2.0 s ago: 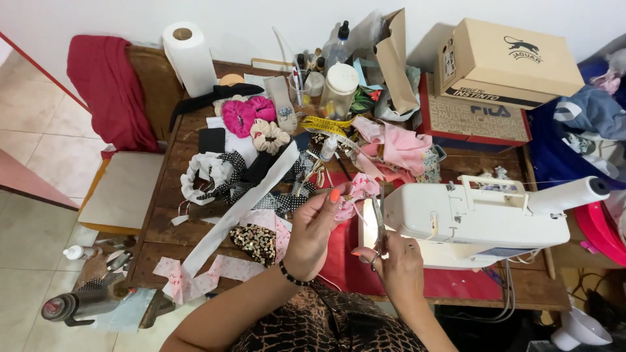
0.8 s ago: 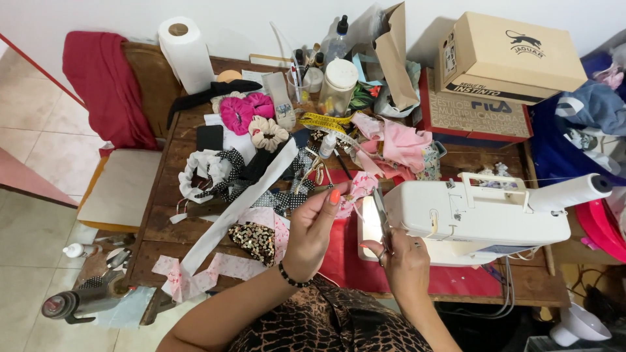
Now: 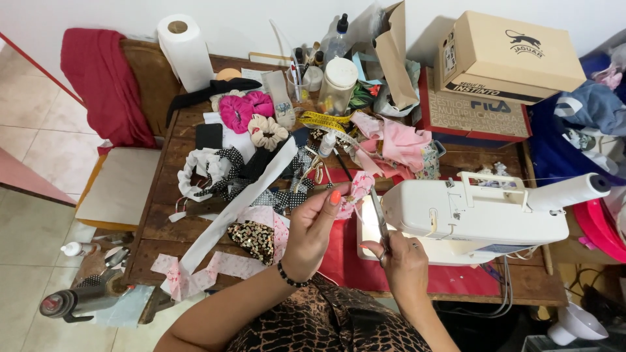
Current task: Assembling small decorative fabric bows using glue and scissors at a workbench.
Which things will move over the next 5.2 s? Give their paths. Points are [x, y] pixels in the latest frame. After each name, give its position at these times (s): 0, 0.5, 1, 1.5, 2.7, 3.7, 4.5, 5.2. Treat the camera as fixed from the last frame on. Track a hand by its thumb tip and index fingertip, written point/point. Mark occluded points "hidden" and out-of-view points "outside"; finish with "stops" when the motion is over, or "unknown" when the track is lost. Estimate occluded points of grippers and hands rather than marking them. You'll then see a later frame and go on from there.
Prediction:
small pink patterned fabric bow: [353, 194] [350, 199] [363, 236] [367, 222] [321, 187] [342, 192] [349, 200] [349, 202]
metal scissors: [382, 228] [413, 229] [427, 210] [436, 211] [391, 240] [362, 243] [366, 249] [366, 249]
left hand: [336, 199]/[348, 186] [336, 200]/[348, 186] [349, 222]/[360, 233] [351, 228]/[357, 218] [327, 199]/[317, 212] [347, 207]/[334, 220] [351, 216]/[338, 231] [349, 217]/[344, 227]
right hand: [366, 248]/[391, 249] [388, 260]/[393, 246] [380, 240]/[388, 226] [387, 228]/[396, 219] [379, 288]/[370, 266] [345, 282]/[360, 273] [360, 295]/[359, 274] [365, 298]/[356, 274]

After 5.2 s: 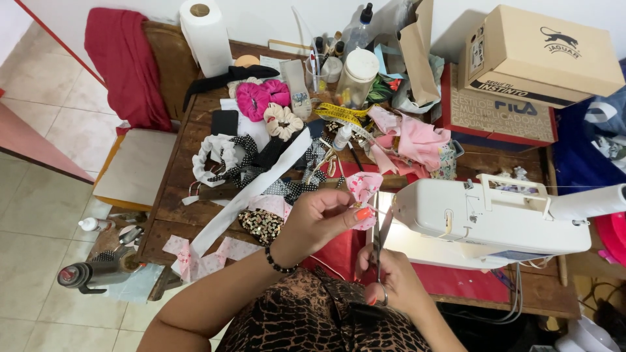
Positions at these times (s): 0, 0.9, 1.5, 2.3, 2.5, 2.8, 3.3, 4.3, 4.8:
small pink patterned fabric bow: [364, 199] [357, 195] [355, 194] [358, 195] [358, 196] [349, 191] [300, 220] [334, 239] [303, 242]
metal scissors: [378, 248] [376, 250] [377, 258] [376, 255] [376, 256] [380, 248] [333, 235] [319, 227] [319, 227]
left hand: [363, 215]/[358, 224] [361, 210]/[358, 211] [359, 209]/[347, 214] [357, 209]/[355, 209] [359, 211]/[358, 210] [353, 205]/[350, 209] [298, 230]/[299, 221] [332, 244]/[332, 243] [300, 247]/[300, 244]
right hand: [374, 297]/[365, 273] [356, 289]/[375, 282] [359, 301]/[375, 289] [357, 290]/[374, 288] [358, 289]/[375, 287] [360, 283]/[372, 286] [341, 253]/[344, 245] [330, 239]/[332, 236] [306, 236]/[302, 240]

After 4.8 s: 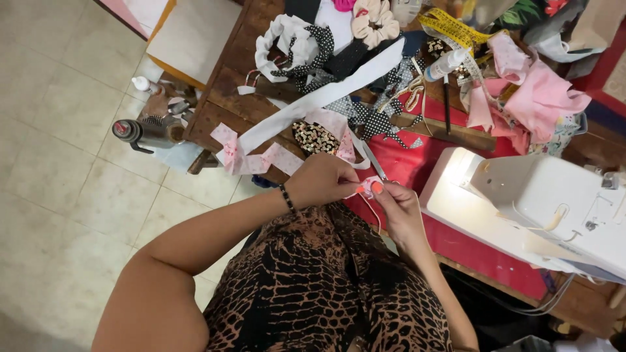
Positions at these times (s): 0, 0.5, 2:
small pink patterned fabric bow: [365, 187] [338, 179] [340, 185]
left hand: [360, 191]/[360, 186] [331, 182]/[333, 181] [334, 187]/[334, 184]
right hand: [372, 182]/[365, 184] [327, 199]/[331, 194] [347, 191]/[348, 189]

